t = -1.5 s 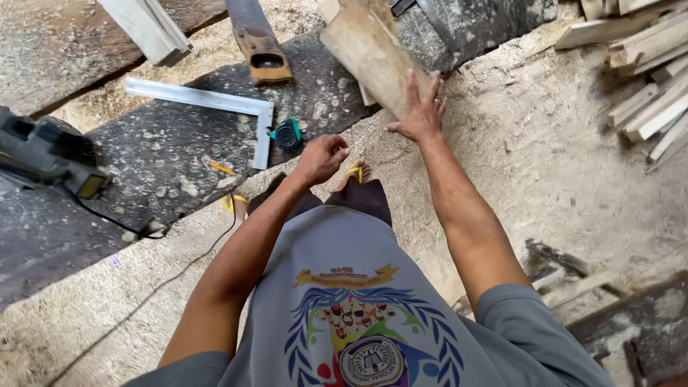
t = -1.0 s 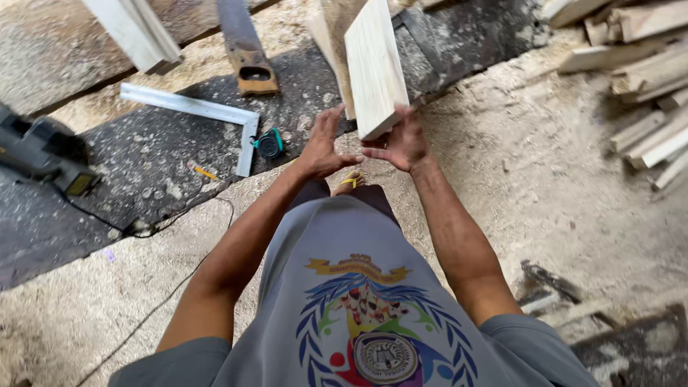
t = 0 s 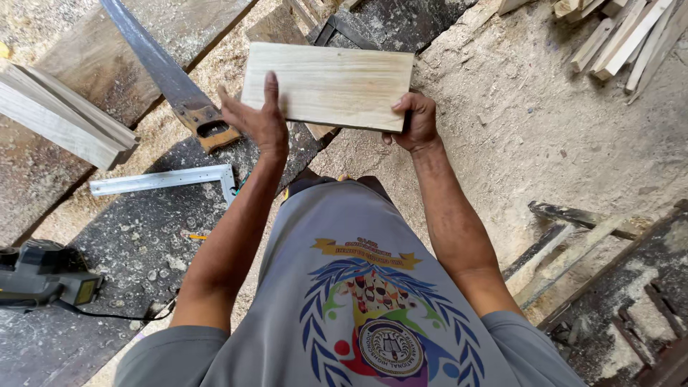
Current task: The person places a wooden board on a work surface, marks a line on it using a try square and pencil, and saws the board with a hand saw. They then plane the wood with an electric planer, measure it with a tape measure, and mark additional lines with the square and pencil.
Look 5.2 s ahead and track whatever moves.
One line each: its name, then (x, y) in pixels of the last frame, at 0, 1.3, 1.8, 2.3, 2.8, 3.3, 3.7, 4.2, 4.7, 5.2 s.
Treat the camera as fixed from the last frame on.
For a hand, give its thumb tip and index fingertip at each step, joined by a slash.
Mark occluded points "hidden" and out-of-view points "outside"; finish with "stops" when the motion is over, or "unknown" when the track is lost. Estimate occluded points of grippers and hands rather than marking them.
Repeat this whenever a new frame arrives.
short pale wooden board: (328, 86) (302, 76) (311, 80) (315, 98) (309, 89) (326, 105) (326, 105) (326, 105) (326, 105) (316, 110)
electric planer: (43, 276) (43, 276) (43, 276) (43, 276) (43, 276) (10, 273) (47, 273) (225, 236) (378, 236) (369, 208)
left hand: (273, 76)/(217, 87) (253, 71)/(205, 70) (260, 55)/(255, 69) (305, 110)/(297, 103) (253, 155)/(248, 153) (54, 270)/(12, 309) (52, 271)/(28, 277) (239, 272)/(227, 251) (323, 157)/(318, 147) (349, 114)/(342, 95)
right hand: (395, 106)/(374, 97) (420, 46)/(352, 67) (365, 128)/(357, 100) (371, 120)/(345, 110) (343, 142)/(317, 102) (203, 213)/(192, 192) (140, 258)/(146, 237) (200, 260)/(223, 247) (356, 238)/(369, 239) (386, 229)/(375, 231)

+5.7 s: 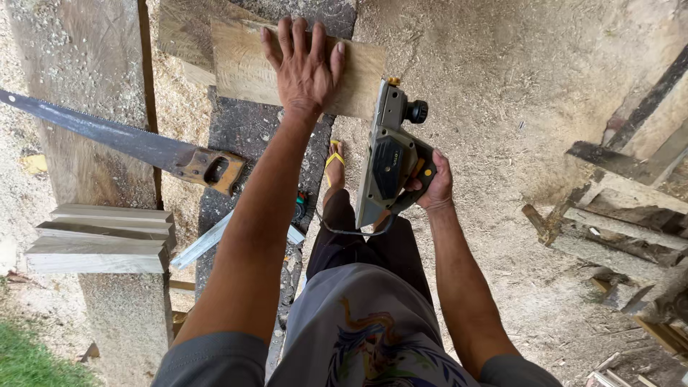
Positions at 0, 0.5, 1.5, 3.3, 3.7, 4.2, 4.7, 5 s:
short pale wooden board: (298, 67) (297, 68) (298, 70) (305, 74) (295, 35) stops
electric planer: (394, 156) (393, 151) (395, 136) (451, 177) (378, 231) (194, 318) (178, 326) (178, 326)
left hand: (338, 44)/(316, 25) (338, 45)/(316, 25) (339, 47)/(318, 26) (331, 70)/(316, 48) (273, 257)/(277, 258) (226, 330)/(230, 325) (237, 303)/(240, 297) (264, 244)/(264, 239)
right hand: (437, 148)/(411, 152) (437, 142)/(416, 158) (437, 128)/(419, 150) (454, 172)/(452, 176) (381, 251)/(381, 237) (189, 313)/(194, 302) (211, 267)/(204, 255) (278, 129)/(270, 80)

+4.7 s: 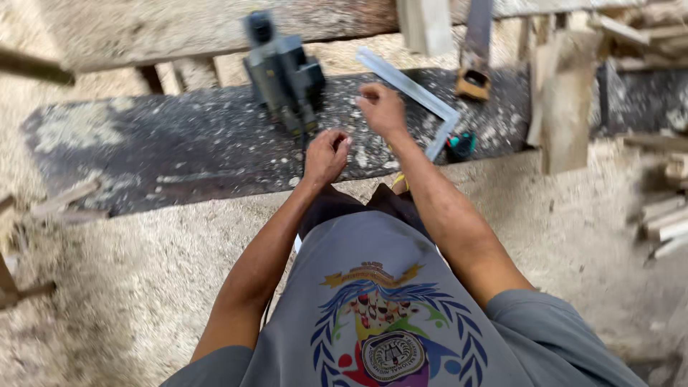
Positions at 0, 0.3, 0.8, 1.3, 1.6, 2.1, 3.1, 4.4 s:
short pale wooden board: (566, 120) (566, 120) (559, 108) (620, 138) (639, 138) (568, 111) (564, 121) (568, 117)
yellow pencil: (404, 158) (404, 158) (404, 158) (404, 158) (404, 158) (404, 158) (404, 158) (378, 149)
left hand: (348, 140)/(346, 139) (429, 148)/(424, 145) (526, 156)/(515, 150) (600, 148)/(586, 130) (620, 142)/(602, 136) (592, 121)/(568, 115) (534, 121)/(525, 125) (372, 152)/(365, 154)
right hand: (360, 100)/(364, 88) (494, 127)/(535, 116) (549, 149)/(569, 117) (664, 182)/(610, 141) (676, 173)/(618, 142) (604, 157)/(572, 141) (591, 161)/(590, 134) (480, 121)/(477, 115)

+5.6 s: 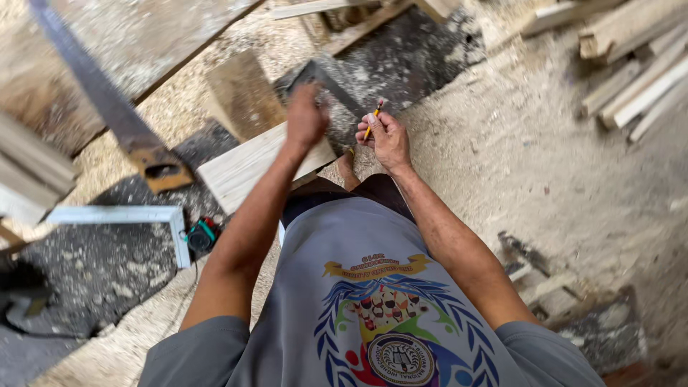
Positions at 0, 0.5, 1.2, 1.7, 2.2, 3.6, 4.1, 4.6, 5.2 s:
yellow pencil: (372, 123) (400, 132) (284, 139) (248, 172) (243, 194) (295, 161) (223, 197) (206, 203) (207, 202)
teal and black tape measure: (201, 235) (201, 235) (201, 235) (217, 217) (236, 195) (199, 171) (202, 171) (206, 171) (207, 169)
small dark try square: (326, 82) (322, 74) (246, 101) stops
left hand: (329, 99)/(321, 79) (307, 82)/(289, 70) (181, 153)/(148, 153) (227, 210)/(203, 201) (240, 193)/(244, 176) (222, 166)/(200, 170) (226, 165)/(200, 167) (228, 165)/(207, 168) (230, 166)/(210, 169)
right hand: (372, 118)/(364, 122) (385, 131)/(386, 134) (302, 128)/(302, 127) (271, 154)/(273, 154) (256, 179)/(259, 176) (318, 113)/(315, 118) (247, 170)/(248, 165) (235, 173)/(240, 168) (238, 175)/(242, 170)

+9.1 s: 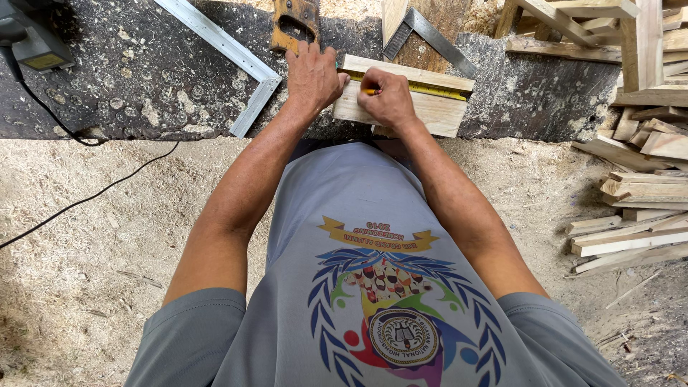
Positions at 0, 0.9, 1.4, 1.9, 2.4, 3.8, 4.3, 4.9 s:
short pale wooden board: (404, 96) (396, 78) (426, 96) (400, 102) (398, 103) (389, 99) stops
yellow pencil: (370, 92) (411, 118) (433, 131) hidden hidden (432, 148) stops
teal and black tape measure: (333, 67) (311, 84) (296, 94) stops
small dark try square: (426, 31) (426, 31) (426, 31) (426, 31) (438, 45) (429, 107) stops
left hand: (346, 75)/(326, 65) (323, 77)/(306, 60) (394, 115)/(399, 80) (397, 61)/(381, 41) (412, 50)/(410, 43) (398, 152)/(433, 102) stops
right hand: (367, 96)/(368, 97) (380, 112)/(406, 39) (454, 78)/(438, 97) (453, 98)/(464, 94) (467, 121)/(454, 123) (419, 139)/(417, 144) (419, 140)/(417, 145) (426, 136)/(424, 143)

